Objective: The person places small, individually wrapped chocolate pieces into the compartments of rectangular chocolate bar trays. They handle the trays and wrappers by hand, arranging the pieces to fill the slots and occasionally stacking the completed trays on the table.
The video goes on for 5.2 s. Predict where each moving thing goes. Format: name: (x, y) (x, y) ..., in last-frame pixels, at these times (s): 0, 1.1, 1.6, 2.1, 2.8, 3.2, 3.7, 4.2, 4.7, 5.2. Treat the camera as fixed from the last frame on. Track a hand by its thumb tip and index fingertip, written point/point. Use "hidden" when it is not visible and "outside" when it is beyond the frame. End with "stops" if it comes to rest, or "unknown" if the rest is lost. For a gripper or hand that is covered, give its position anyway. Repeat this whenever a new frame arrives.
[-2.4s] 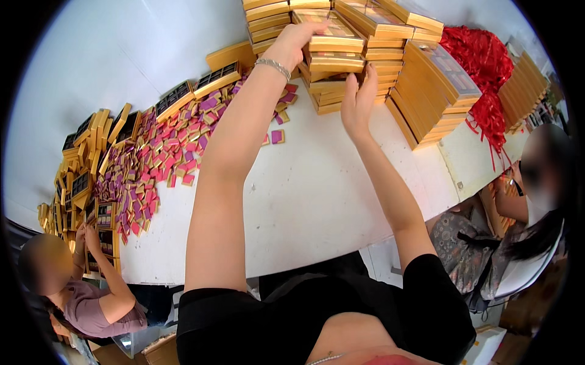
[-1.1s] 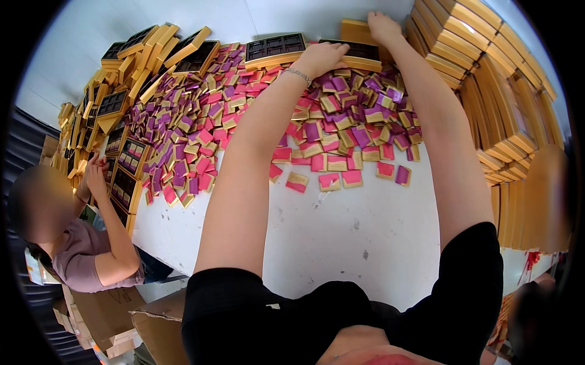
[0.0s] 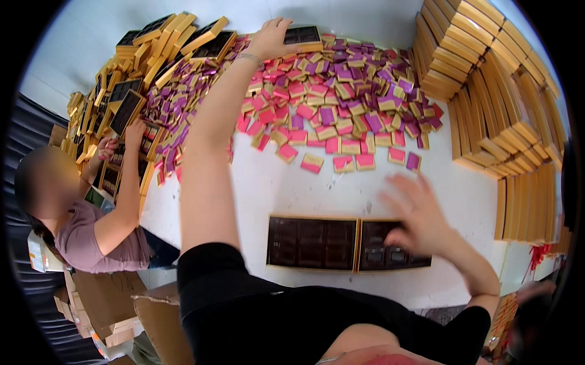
gold tray with brown insert: (312, 243) (312, 243) (312, 243) (312, 243) (312, 243) (312, 243) (312, 243) (312, 243) (312, 243) (316, 264)
gold tray with brown insert: (394, 245) (401, 264) (400, 268) (401, 267) (390, 277) (390, 277) (390, 277) (390, 277) (390, 277) (391, 283)
gold tray with brown insert: (294, 40) (315, 215) (318, 202) (318, 202) (318, 202) (318, 202) hidden hidden hidden hidden
gold tray with brown insert: hidden hidden hidden (263, 23) (407, 199) (401, 211) (412, 218) (403, 222) (403, 222) hidden
gold tray with brown insert: hidden hidden hidden (263, 11) (335, 196) (327, 204) (323, 192) (323, 192) hidden hidden
gold tray with brown insert: hidden hidden hidden hidden hidden hidden (183, 61) (202, 29) (331, 215) (325, 213)
gold tray with brown insert: hidden hidden hidden hidden hidden hidden hidden (200, 43) (420, 211) (413, 215)
left hand: (305, 51)/(300, 22) (308, 259)/(330, 211) (245, 45)/(223, 19) (269, 35)/(260, 12) (301, 202)/(326, 136) (301, 163)/(298, 125) (174, 75)/(172, 65) (180, 29)/(185, 32) (363, 208)/(384, 184) (285, 205)/(282, 174)
right hand: (385, 248)/(385, 206) (361, 275)/(349, 255) (355, 286)/(348, 259) (355, 286)/(346, 255) (411, 185)/(402, 164) (403, 235)/(415, 190) (372, 258)/(379, 224) (373, 251)/(374, 212) (439, 214)/(451, 186) (427, 264)/(452, 228)

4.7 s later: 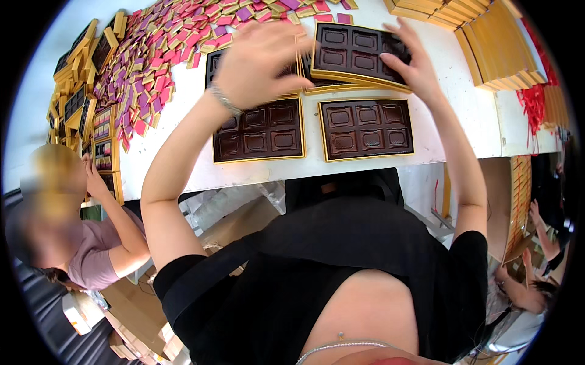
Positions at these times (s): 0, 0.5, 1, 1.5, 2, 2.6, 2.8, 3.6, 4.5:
gold tray with brown insert: (259, 130) (274, 148) (280, 139) (280, 139) (280, 139) hidden hidden hidden hidden
gold tray with brown insert: (367, 129) (366, 131) (359, 118) (359, 118) (359, 118) hidden hidden hidden hidden
gold tray with brown insert: (251, 71) (256, 84) (252, 68) (252, 68) (252, 68) (252, 68) (252, 68) (263, 76) (257, 86)
gold tray with brown insert: (360, 53) (351, 54) (348, 44) (348, 44) (348, 44) (348, 44) (348, 44) (353, 49) (349, 51)
gold tray with brown insert: hidden hidden (99, 50) (117, 14) (295, 76) (268, 114) (268, 114) (280, 143) (281, 137)
gold tray with brown insert: hidden hidden (113, 34) (125, 26) (409, 94) (373, 106) (373, 106) (375, 106) (377, 103)
left hand: (291, 63)/(294, 29) (221, 100)/(214, 83) (125, 38)/(101, 33) (116, 24)/(108, 21) (274, 145)/(288, 152) (214, 151)/(195, 103) (209, 117)/(184, 73) (225, 92)/(222, 72) (248, 32)/(247, 20)
right hand: (385, 52)/(384, 24) (400, 106)/(409, 66) (440, 98)/(430, 74) (437, 114)/(440, 92) (439, 72)/(425, 55) (406, 150)/(415, 126) (407, 132)/(437, 103) (408, 48)/(387, 33) (292, 13)/(276, 8)

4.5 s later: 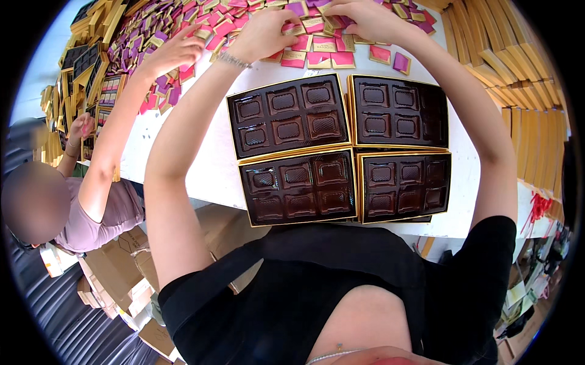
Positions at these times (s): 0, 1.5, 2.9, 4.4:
pink and gold wrapped chocolate: hidden (296, 62) (377, 99) (377, 99)
pink and gold wrapped chocolate: hidden hidden (285, 84) (281, 104)
left hand: (294, 34)/(297, 19) (273, 168)/(254, 100) (287, 85)/(293, 66) (314, 34)/(317, 21)
right hand: (351, 31)/(335, 17) (300, 63)/(302, 54) (394, 80)/(384, 68) (414, 115)/(408, 96)

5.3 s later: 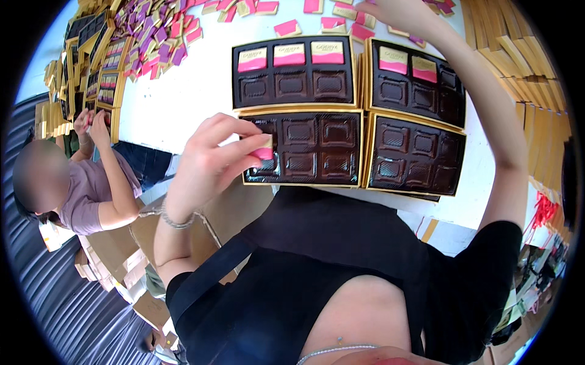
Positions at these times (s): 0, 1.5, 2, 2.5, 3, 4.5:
pink and gold wrapped chocolate: hidden (438, 71) (441, 72) (445, 74) stops
pink and gold wrapped chocolate: hidden hidden (304, 123) (302, 132) (300, 140) (300, 140)
pink and gold wrapped chocolate: hidden hidden hidden hidden (406, 148) (391, 148)
left hand: (255, 161)/(266, 137) outside (269, 131)/(284, 138) (294, 181)/(317, 143) (305, 2)/outside (326, 156)/(341, 117)
right hand: (362, 9)/(366, 3) (459, 100)/(447, 70) (432, 64)/(410, 42) (359, 19)/(361, 13) (413, 149)/(408, 135) (326, 12)/(315, 9)

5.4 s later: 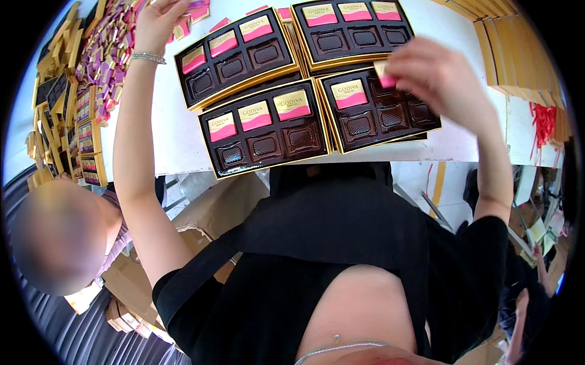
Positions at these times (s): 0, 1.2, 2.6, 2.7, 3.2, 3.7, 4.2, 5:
pink and gold wrapped chocolate: (387, 74) (383, 91) stops
purple and gold wrapped chocolate: hidden hidden hidden hidden hidden (203, 1) (204, 52) (205, 79)
purple and gold wrapped chocolate: hidden hidden hidden hidden outside outside (251, 46) (242, 56)
left hand: (183, 6)/outside (276, 78)/(270, 52) (170, 45)/(166, 26) (174, 47)/(167, 35) (197, 10)/(187, 1) (186, 2)/(193, 0) (206, 63)/(223, 43) (198, 82)/(206, 56)
right hand: (393, 72)/(386, 61) outside (410, 109)/(407, 78) (406, 115)/(406, 79) outside outside (240, 39)/(230, 32) (237, 44)/(245, 34)

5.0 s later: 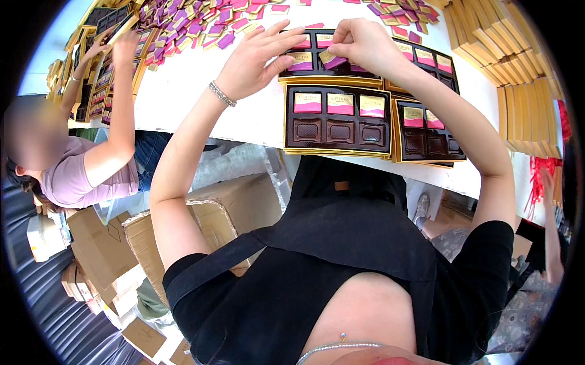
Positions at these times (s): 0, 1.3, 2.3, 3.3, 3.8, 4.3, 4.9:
purple and gold wrapped chocolate: hidden hidden hidden (361, 15) (374, 25) (420, 73) (424, 80)
purple and gold wrapped chocolate: hidden hidden hidden (415, 41) (442, 41) (451, 85) (451, 85)
left hand: (293, 61)/(307, 43) (304, 87)/(313, 43) (322, 84)/(335, 44) (356, 17)/(359, 9) (371, 31)/(374, 13) (421, 80)/(424, 62) (413, 85)/(429, 69)
right hand: (334, 46)/(339, 42) (353, 97)/(334, 57) (402, 23)/(398, 16) (412, 46)/(411, 35) (437, 31)/(434, 36) (452, 80)/(445, 66) (438, 38)/(432, 26)

